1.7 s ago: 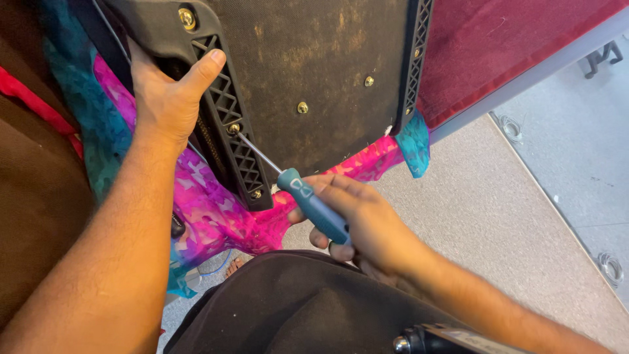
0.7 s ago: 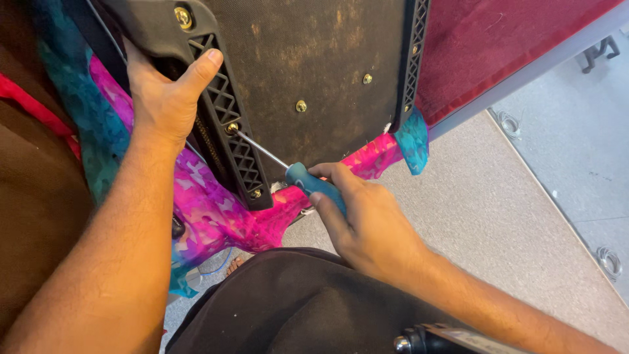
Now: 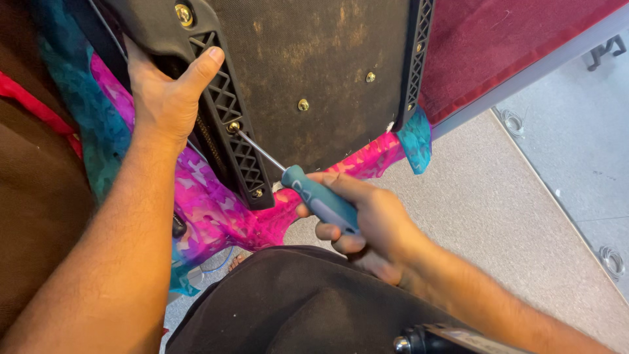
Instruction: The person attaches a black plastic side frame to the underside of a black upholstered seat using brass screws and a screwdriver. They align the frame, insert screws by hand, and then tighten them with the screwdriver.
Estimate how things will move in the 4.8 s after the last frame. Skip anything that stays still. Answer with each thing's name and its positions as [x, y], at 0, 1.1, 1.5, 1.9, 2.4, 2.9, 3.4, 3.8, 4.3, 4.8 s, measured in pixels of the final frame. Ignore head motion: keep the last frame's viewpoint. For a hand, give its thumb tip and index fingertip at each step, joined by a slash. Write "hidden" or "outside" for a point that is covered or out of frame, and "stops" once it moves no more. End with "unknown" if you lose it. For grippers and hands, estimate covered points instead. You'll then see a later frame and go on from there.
teal-handled screwdriver: [296, 179] [299, 169] [304, 166] [300, 173] [294, 177] [299, 170] [300, 172] [298, 175] [284, 168] [285, 168]
left hand: [216, 59]/[160, 3] [220, 59]/[164, 6] [219, 57]/[162, 5] [216, 57]/[160, 4] [215, 55]/outside [217, 54]/outside [218, 54]/[160, 3] [216, 56]/[158, 5] [215, 58]/[176, 18] [217, 57]/[179, 18]
right hand: [327, 184]/[305, 177] [329, 176]/[306, 166] [324, 193]/[315, 162] [323, 206]/[321, 173] [311, 201]/[311, 179] [326, 176]/[316, 174] [319, 186]/[317, 169] [319, 181]/[309, 177] [303, 203]/[291, 158] [315, 181]/[294, 168]

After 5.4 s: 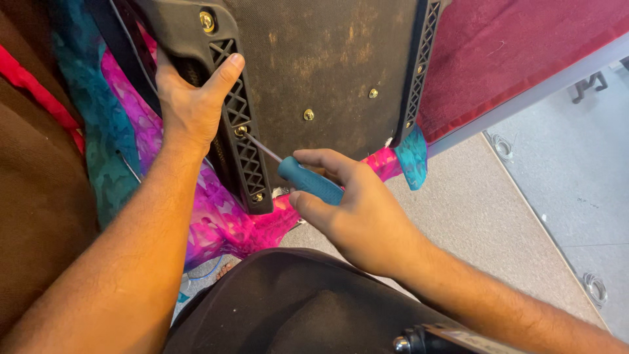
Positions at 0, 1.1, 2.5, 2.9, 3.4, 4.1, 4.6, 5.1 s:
teal-handled screwdriver: [292, 170] [314, 167] [303, 172] [302, 172] [304, 170] [294, 177] [301, 184] [295, 181]
left hand: [236, 62]/[195, 26] [235, 63]/[190, 26] [234, 62]/[185, 24] [233, 57]/[179, 22] [237, 57]/[187, 25] stops
right hand: [296, 198]/[293, 159] [329, 171]/[317, 164] [316, 205]/[313, 164] [316, 178]/[302, 179] [321, 211]/[310, 167] [316, 189]/[305, 173] [317, 208]/[309, 178] [305, 212]/[301, 162]

